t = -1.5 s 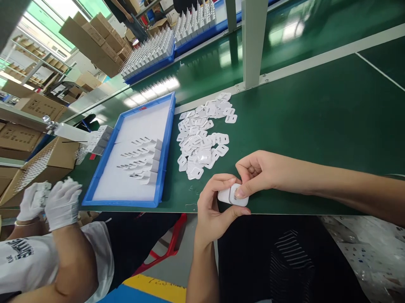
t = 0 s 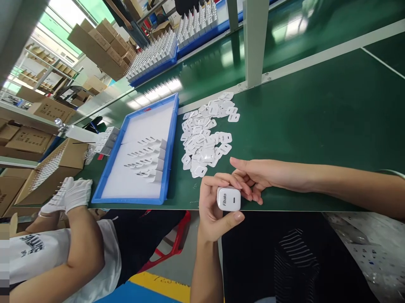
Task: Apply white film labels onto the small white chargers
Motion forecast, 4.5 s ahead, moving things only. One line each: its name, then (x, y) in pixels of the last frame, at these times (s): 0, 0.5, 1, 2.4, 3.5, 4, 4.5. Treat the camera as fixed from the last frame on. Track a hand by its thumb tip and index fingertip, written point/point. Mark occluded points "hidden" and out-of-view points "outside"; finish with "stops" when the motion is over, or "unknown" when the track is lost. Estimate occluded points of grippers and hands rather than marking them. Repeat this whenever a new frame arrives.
white charger: (228, 199) (227, 196) (225, 206) (232, 209) (130, 197) (137, 187) (137, 187)
left hand: (250, 219)/(231, 190) (229, 208)/(229, 189) (227, 205)/(228, 196) (241, 213)/(237, 197) (147, 188)/(135, 184) unknown
right hand: (226, 158)/(251, 193) (225, 158)/(250, 192) (225, 160)/(248, 193) (225, 163)/(247, 193) (223, 171)/(242, 195) (376, 46)/(382, 41) (365, 95)/(373, 75)

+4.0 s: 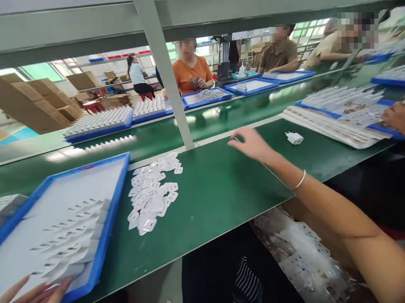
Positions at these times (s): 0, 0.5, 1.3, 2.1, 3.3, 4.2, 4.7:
white charger: (294, 138) (229, 159) (148, 245) (166, 243) (173, 241) (177, 236) (179, 236)
white film label: hidden hidden (181, 188) (184, 215) (186, 234) stops
right hand: (228, 145)/(231, 142) (235, 161)/(236, 152) (181, 190)/(182, 187) (184, 212)/(191, 214) (183, 227)/(193, 234) (188, 227)/(198, 230) (189, 227)/(198, 232)

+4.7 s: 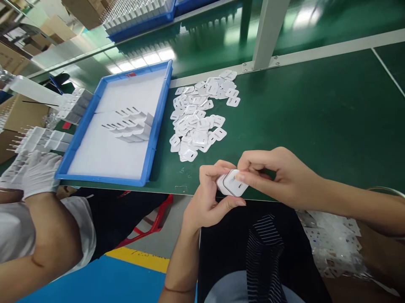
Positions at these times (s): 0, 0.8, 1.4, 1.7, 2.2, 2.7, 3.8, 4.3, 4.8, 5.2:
white charger: (228, 183) (230, 187) (230, 187) (230, 186) (229, 185) (219, 188) (140, 191) (112, 169) (133, 151) (133, 151)
white film label: (236, 183) (241, 186) (241, 186) (240, 186) (238, 186) (223, 187) (133, 199) hidden hidden hidden
white charger: hidden hidden hidden hidden hidden hidden outside outside (325, 123) (186, 182)
left hand: (248, 205)/(231, 175) (251, 209)/(235, 180) (251, 208)/(235, 179) (251, 208)/(235, 178) (249, 206)/(233, 177) (236, 210)/(230, 176) (118, 200)/(142, 180) (126, 167)/(108, 156) (174, 172)/(128, 141) (203, 185)/(185, 171)
right hand: (237, 175)/(249, 186) (235, 183)/(261, 183) (237, 184)/(261, 184) (237, 182)/(262, 183) (239, 178)/(259, 185) (230, 158)/(242, 183) outside unknown

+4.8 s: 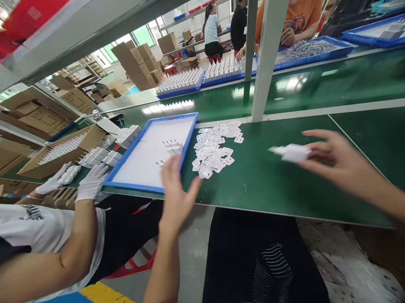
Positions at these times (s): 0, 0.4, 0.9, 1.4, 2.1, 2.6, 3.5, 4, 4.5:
white charger: (294, 153) (209, 185) (210, 184) (219, 182) (222, 186) stops
white film label: hidden (221, 162) (223, 163) (237, 162) (228, 183) (227, 184) stops
left hand: (200, 179)/(182, 155) (219, 189)/(208, 179) (221, 187)/(211, 177) (230, 188)/(221, 176) (226, 193)/(224, 179) (227, 193)/(224, 179) (227, 194)/(225, 180) (232, 201)/(226, 181) (231, 199)/(226, 181)
right hand: (302, 163)/(305, 139) (221, 164)/(222, 161) (221, 164)/(228, 162) (233, 158)/(242, 161) (229, 181)/(237, 181) (227, 184)/(237, 183) (227, 186)/(236, 183) stops

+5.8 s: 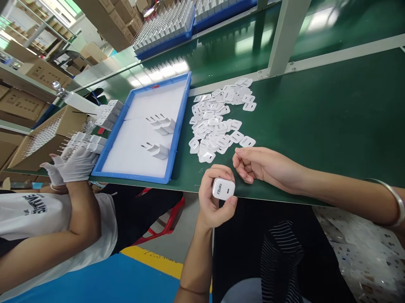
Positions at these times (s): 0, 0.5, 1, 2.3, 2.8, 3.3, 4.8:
white charger: (222, 189) (224, 193) (227, 195) hidden (154, 167) stops
white film label: (224, 189) (227, 194) (230, 197) hidden hidden hidden hidden
white charger: hidden hidden hidden hidden hidden (212, 172) (226, 168)
left hand: (241, 201)/(230, 181) (241, 196)/(233, 186) (235, 195)/(236, 191) unknown
right hand: (230, 149)/(238, 167) (232, 150)/(237, 168) (233, 148)/(238, 166) (246, 120)/(253, 121) outside (221, 153)/(217, 143) (251, 145)/(248, 144)

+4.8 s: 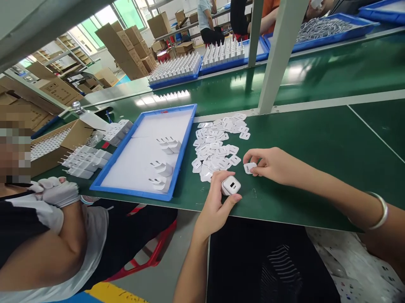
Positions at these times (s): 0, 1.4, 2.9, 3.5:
white film label: (250, 167) (235, 186) (239, 192) (236, 190)
left hand: (239, 193)/(236, 174) (245, 200)/(235, 177) (251, 208)/(241, 181) (249, 206)/(238, 180)
right hand: (249, 167)/(247, 167) (236, 185)/(240, 184) (238, 193)/(246, 185) (235, 190)/(244, 185)

